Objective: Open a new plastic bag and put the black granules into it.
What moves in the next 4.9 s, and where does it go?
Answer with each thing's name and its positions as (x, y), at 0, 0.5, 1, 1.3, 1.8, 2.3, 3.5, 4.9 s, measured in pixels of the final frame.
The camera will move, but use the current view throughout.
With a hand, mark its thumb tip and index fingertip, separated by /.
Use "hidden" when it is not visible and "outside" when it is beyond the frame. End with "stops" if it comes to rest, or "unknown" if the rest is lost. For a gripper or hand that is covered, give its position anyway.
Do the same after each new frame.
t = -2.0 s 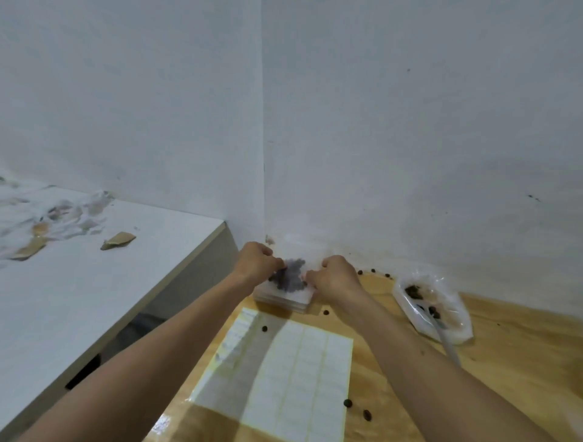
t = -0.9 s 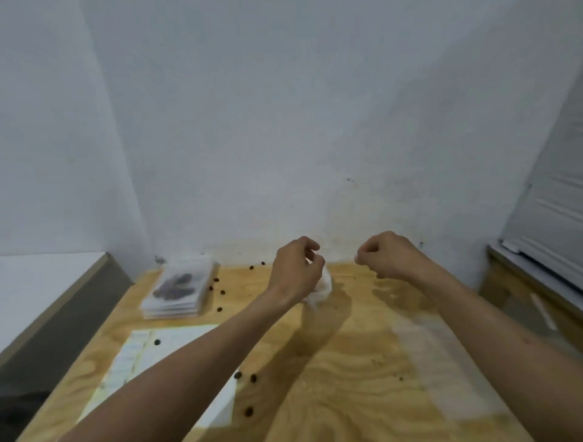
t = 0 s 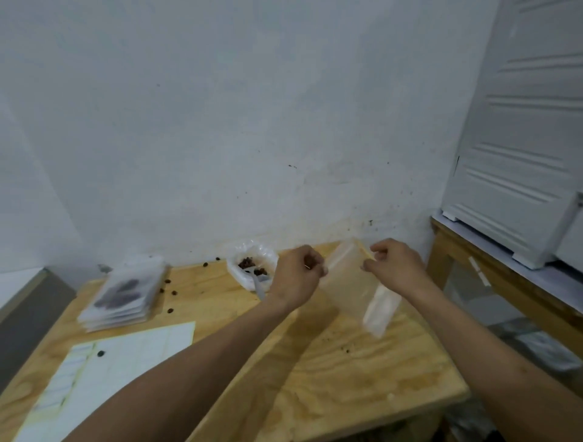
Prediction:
translucent zip pouch: (359, 285) (273, 246) (238, 255) (232, 250) (236, 237) (231, 240) (209, 262) (207, 261)
metal spoon: (256, 283) (256, 283) (256, 283) (256, 283) (256, 283) (256, 283) (252, 267) (273, 268)
left hand: (322, 266)/(321, 268) (274, 230)/(266, 232) (238, 235)/(242, 244) (225, 242)/(232, 240) (231, 226)/(229, 227) (245, 268)/(229, 217) (234, 234)/(230, 248) (234, 248)/(228, 260)
right hand: (359, 261)/(369, 250) (282, 213)/(278, 229) (248, 219)/(250, 235) (252, 226)/(255, 240) (265, 227)/(258, 231) (251, 228)/(252, 223) (256, 271)/(249, 266) (290, 265)/(282, 275)

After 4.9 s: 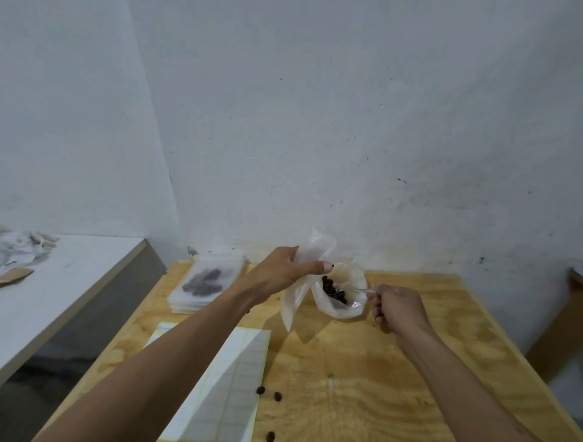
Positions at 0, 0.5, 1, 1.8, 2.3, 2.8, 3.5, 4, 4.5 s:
translucent zip pouch: (305, 276) (295, 286) (293, 289) (327, 271) (319, 288) (292, 287) (295, 286) (318, 258) (301, 266)
metal spoon: (357, 290) (370, 271) (354, 249) (378, 298) (372, 301) (377, 259) (363, 264) (363, 292) (342, 293)
left hand: (329, 265)/(318, 275) (324, 284)/(319, 265) (324, 293)/(309, 260) (355, 256)/(333, 271) (353, 283)/(343, 280) (321, 288)/(311, 273) (321, 275)/(318, 269) (340, 242)/(330, 255) (323, 250)/(304, 261)
right hand: (379, 291)/(368, 301) (397, 271)/(388, 282) (377, 229)/(374, 255) (397, 292)/(404, 318) (392, 296)/(381, 314) (411, 254)/(398, 268) (380, 250)/(383, 274) (377, 287)/(376, 318) (356, 288)/(347, 306)

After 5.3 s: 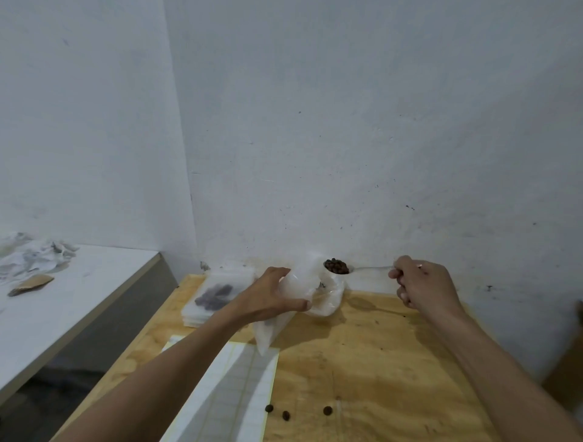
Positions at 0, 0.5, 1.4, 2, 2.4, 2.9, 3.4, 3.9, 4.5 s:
translucent zip pouch: (286, 303) (282, 298) (274, 284) (286, 281) (287, 291) (295, 277) (347, 291) (346, 292) (340, 297)
metal spoon: (366, 268) (350, 246) (340, 287) (338, 313) (344, 295) (399, 300) (419, 333) (412, 329) (412, 329)
left hand: (311, 303)/(303, 281) (308, 280)/(301, 268) (295, 269)/(295, 279) (311, 265)/(299, 280) (311, 269)/(298, 278) (316, 255)/(309, 256) (374, 269)/(359, 269) (374, 271)/(356, 270) (347, 268)/(332, 258)
right hand: (399, 263)/(390, 279) (374, 235)/(372, 259) (360, 277)/(364, 302) (359, 298)/(349, 316) (369, 291)/(361, 310) (411, 308)/(405, 304) (434, 371)/(425, 339) (421, 341)/(415, 323) (369, 259)/(370, 253)

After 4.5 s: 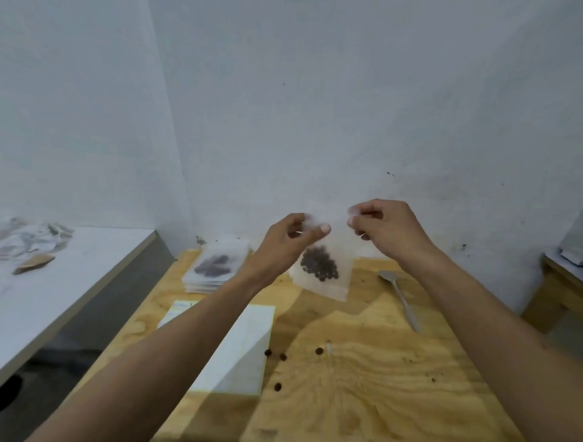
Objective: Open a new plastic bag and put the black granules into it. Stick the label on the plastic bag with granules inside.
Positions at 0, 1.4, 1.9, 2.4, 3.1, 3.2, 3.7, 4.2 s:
translucent zip pouch: (323, 255) (187, 239) (119, 262) (113, 266) (176, 259) (179, 259) (181, 249) (210, 249)
small white sticker label: hidden (177, 307) (177, 307) (170, 304) (183, 235) (187, 234) (203, 230) (220, 229)
left hand: (328, 228)/(316, 223) (167, 200)/(174, 207) (98, 226)/(106, 231) (94, 233)/(102, 238) (160, 222)/(164, 228) (165, 221)/(170, 226) (202, 224)/(195, 221) (220, 230)/(214, 224)
right hand: (348, 220)/(349, 215) (232, 208)/(239, 215) (193, 299)/(196, 311) (177, 295)/(185, 307) (189, 232)/(193, 229) (196, 232)/(199, 230) (203, 227)/(218, 219) (229, 224)/(235, 230)

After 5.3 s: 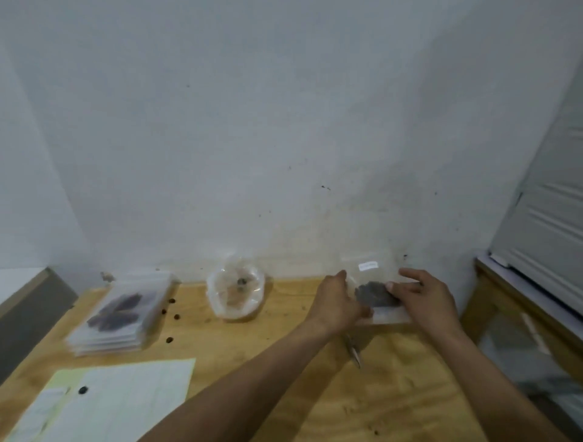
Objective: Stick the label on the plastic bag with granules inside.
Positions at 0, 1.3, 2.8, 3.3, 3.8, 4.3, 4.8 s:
translucent zip pouch of black granules: (121, 308) (121, 308) outside outside (4, 348) (124, 310) (177, 300)
translucent zip pouch: (375, 287) (374, 308) stops
small white sticker label: (368, 266) (365, 290) stops
small white sticker label: (49, 397) (49, 397) (49, 397) (42, 398) (54, 313) (128, 270) (179, 264)
left hand: (372, 307)/(349, 277) (205, 276)/(202, 263) outside outside outside/(5, 305) (117, 262)/(132, 268) (177, 262)/(184, 269)
right hand: (388, 283)/(396, 273) (245, 251)/(251, 244) (65, 381)/(88, 387) (69, 379)/(71, 385) (68, 310)/(75, 300) (145, 261)/(146, 263) (190, 254)/(221, 251)

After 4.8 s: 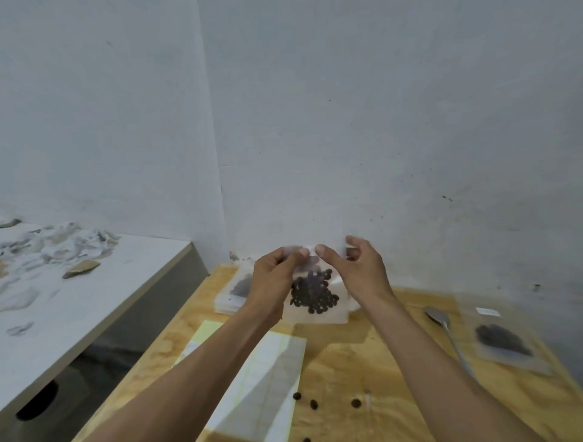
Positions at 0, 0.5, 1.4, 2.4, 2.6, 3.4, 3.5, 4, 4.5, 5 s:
translucent zip pouch of black granules: (316, 282) (357, 291) (516, 335) (518, 344) (518, 344) hidden hidden hidden hidden hidden
translucent zip pouch of black granules: (240, 286) (240, 286) (240, 286) (240, 286) (240, 286) (250, 263) (243, 262) (182, 272) (173, 283) (215, 293)
small white sticker label: (311, 252) (352, 257) (503, 311) (497, 313) (495, 313) hidden hidden hidden hidden hidden
small white sticker label: (196, 348) (196, 348) (196, 348) (196, 348) (196, 348) (196, 348) (196, 348) (196, 348) (195, 347) (218, 281)
left hand: (306, 251)/(312, 258) (342, 256)/(348, 264) (501, 350)/(477, 333) (403, 268)/(394, 257) (307, 258)/(300, 248) (229, 260)/(225, 274) (223, 251)/(221, 263) (156, 259)/(159, 262) (146, 269)/(149, 270) (193, 271)/(200, 269)
right hand: (318, 246)/(337, 248) (357, 254)/(355, 264) (521, 333)/(531, 333) (446, 267)/(446, 260) (354, 250)/(350, 245) (260, 283)/(268, 274) (255, 279)/(265, 266) (210, 334)/(209, 345) (209, 344)/(211, 348) (222, 283)/(222, 278)

